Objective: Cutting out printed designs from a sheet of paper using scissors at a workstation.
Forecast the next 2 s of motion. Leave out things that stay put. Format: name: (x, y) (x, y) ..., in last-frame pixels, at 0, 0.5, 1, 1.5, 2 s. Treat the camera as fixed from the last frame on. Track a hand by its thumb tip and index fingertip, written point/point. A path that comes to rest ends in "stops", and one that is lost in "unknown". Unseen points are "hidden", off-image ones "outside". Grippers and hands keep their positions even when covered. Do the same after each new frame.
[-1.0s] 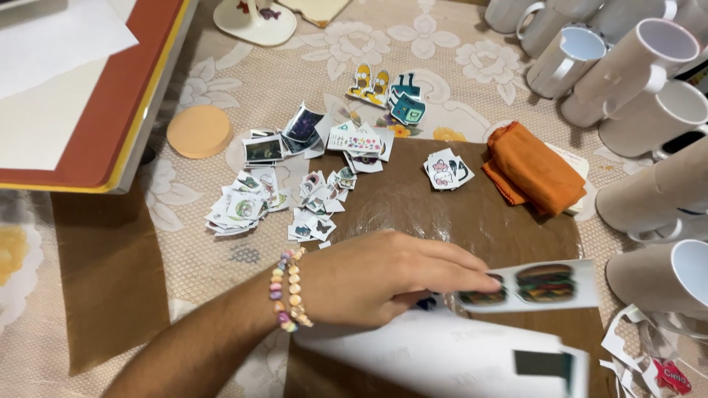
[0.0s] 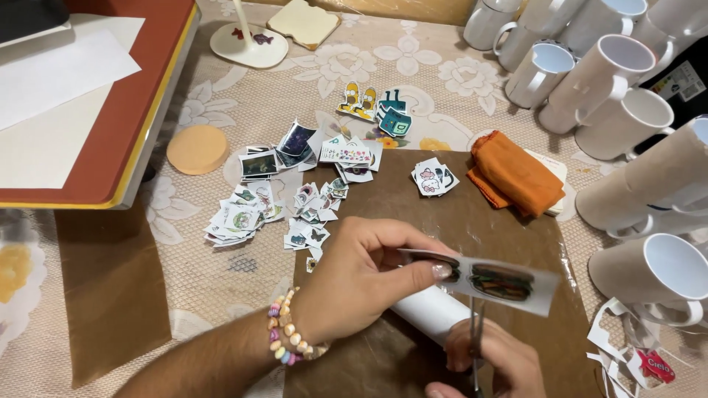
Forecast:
paper strip with burger prints: (478, 279) (480, 300) stops
left hand: (449, 269)/(453, 262) (455, 295)/(454, 289) (457, 298)/(453, 298) (457, 298)/(455, 294) (454, 299)/(454, 292)
right hand: (424, 387)/(461, 373) (421, 374)/(454, 377) (423, 372)/(455, 377) (419, 365)/(457, 379) (417, 362)/(459, 381)

